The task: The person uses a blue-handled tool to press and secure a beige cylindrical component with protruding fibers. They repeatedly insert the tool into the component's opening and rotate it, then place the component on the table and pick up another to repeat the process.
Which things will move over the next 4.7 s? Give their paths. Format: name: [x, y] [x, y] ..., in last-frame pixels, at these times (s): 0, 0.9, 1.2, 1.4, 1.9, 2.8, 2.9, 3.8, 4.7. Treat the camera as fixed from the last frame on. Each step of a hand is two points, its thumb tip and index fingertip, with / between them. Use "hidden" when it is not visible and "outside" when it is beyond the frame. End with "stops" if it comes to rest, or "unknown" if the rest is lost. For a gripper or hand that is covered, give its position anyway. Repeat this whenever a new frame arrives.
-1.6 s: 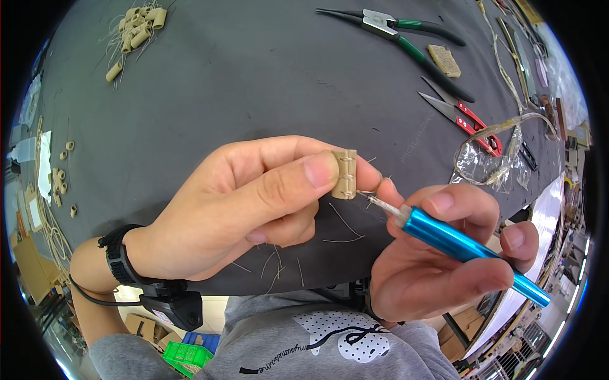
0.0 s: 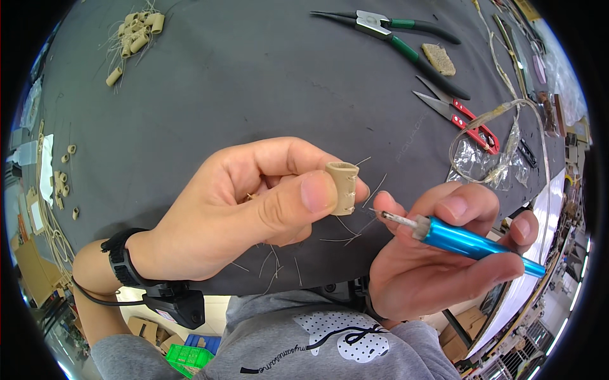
blue-handled corded heating pen: [468, 244] [458, 241] [456, 240] [455, 239] [458, 240] [471, 238] [461, 244] [451, 234] [490, 323]
beige stitched tube: [343, 188] [346, 195] [346, 194] [347, 194] [347, 194] [347, 195] [344, 187] [308, 208] [309, 239]
left hand: [325, 170]/[332, 195] [336, 183]/[320, 197] unknown
right hand: [513, 285]/[522, 215] [517, 273]/[506, 223] [517, 273]/[506, 221] [517, 271]/[505, 219] [516, 270]/[507, 221] [519, 247]/[503, 203] [515, 236]/[497, 198] [330, 285]/[338, 194] [508, 249]/[559, 290]

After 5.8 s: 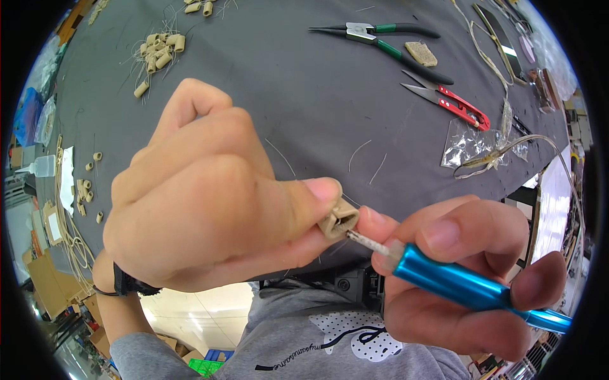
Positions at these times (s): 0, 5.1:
left hand: [295, 213]/[326, 195] [293, 202]/[292, 203]
right hand: [420, 246]/[475, 327] [409, 235]/[491, 345]

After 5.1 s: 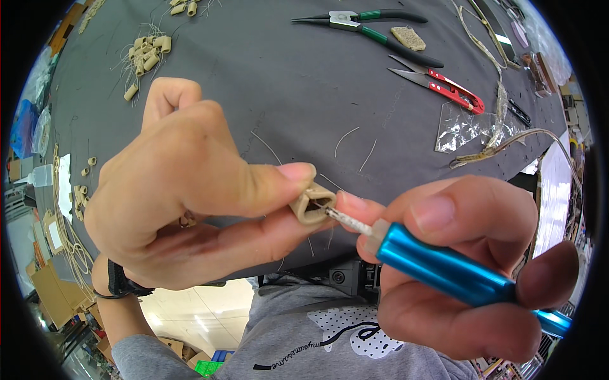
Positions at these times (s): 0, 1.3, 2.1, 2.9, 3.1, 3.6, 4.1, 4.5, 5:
left hand: [277, 192]/[270, 191] [282, 198]/[275, 191] [284, 200]/[272, 193] [277, 205]/[273, 192] [280, 205]/[270, 194] [278, 208]/[271, 195] [281, 208]/[275, 192] [285, 208]/[275, 194] [288, 213]/[275, 193]
right hand: [401, 221]/[498, 342] [414, 212]/[482, 334] [411, 193]/[470, 329] [443, 197]/[484, 347] [436, 183]/[480, 338] [453, 182]/[484, 313] [430, 142]/[470, 284] [428, 89]/[490, 240] [437, 112]/[474, 256]

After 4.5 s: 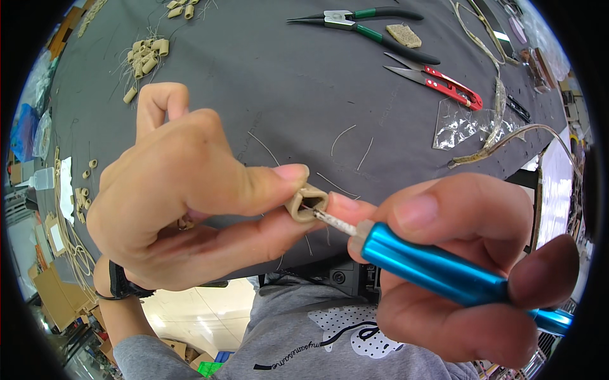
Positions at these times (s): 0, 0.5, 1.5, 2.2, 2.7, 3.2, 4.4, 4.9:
blue-handled corded heating pen: [447, 274] [444, 271] [465, 251] [460, 270] [439, 262] [440, 255] [390, 115] [382, 120]
beige stitched tube: [306, 203] [306, 203] [305, 204] [315, 206] [315, 194] [321, 188] [299, 159] [313, 167]
left hand: [279, 206]/[267, 192] [282, 211]/[267, 191] [277, 207]/[269, 198] [256, 211]/[289, 192] [266, 210]/[272, 182] [268, 206]/[272, 181] [253, 180]/[268, 133] [286, 179]/[295, 124]
right hand: [418, 84]/[483, 235] [428, 107]/[467, 252] [441, 93]/[413, 181] [535, 319]/[550, 176] [472, 241]/[427, 227] [421, 304]/[418, 269] [292, 186]/[311, 136] [323, 177]/[315, 146]

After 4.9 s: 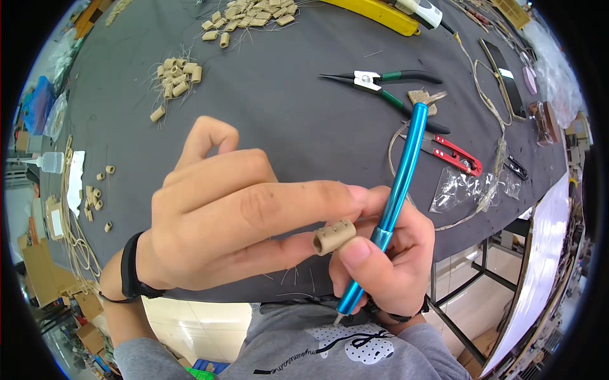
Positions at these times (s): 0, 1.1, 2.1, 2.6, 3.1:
blue-handled corded heating pen: [393, 207] [475, 316] [405, 325] [396, 317] [414, 317]
beige stitched tube: [334, 237] [312, 261] hidden hidden [332, 236]
left hand: [308, 239]/[327, 208] [306, 260]/[301, 247] [275, 239]/[302, 228] [281, 232]/[300, 226] [275, 232]/[294, 224]
right hand: [341, 248]/[337, 218] [527, 315]/[532, 257] [437, 375]/[510, 335] [415, 371]/[489, 353] [448, 362]/[495, 329]

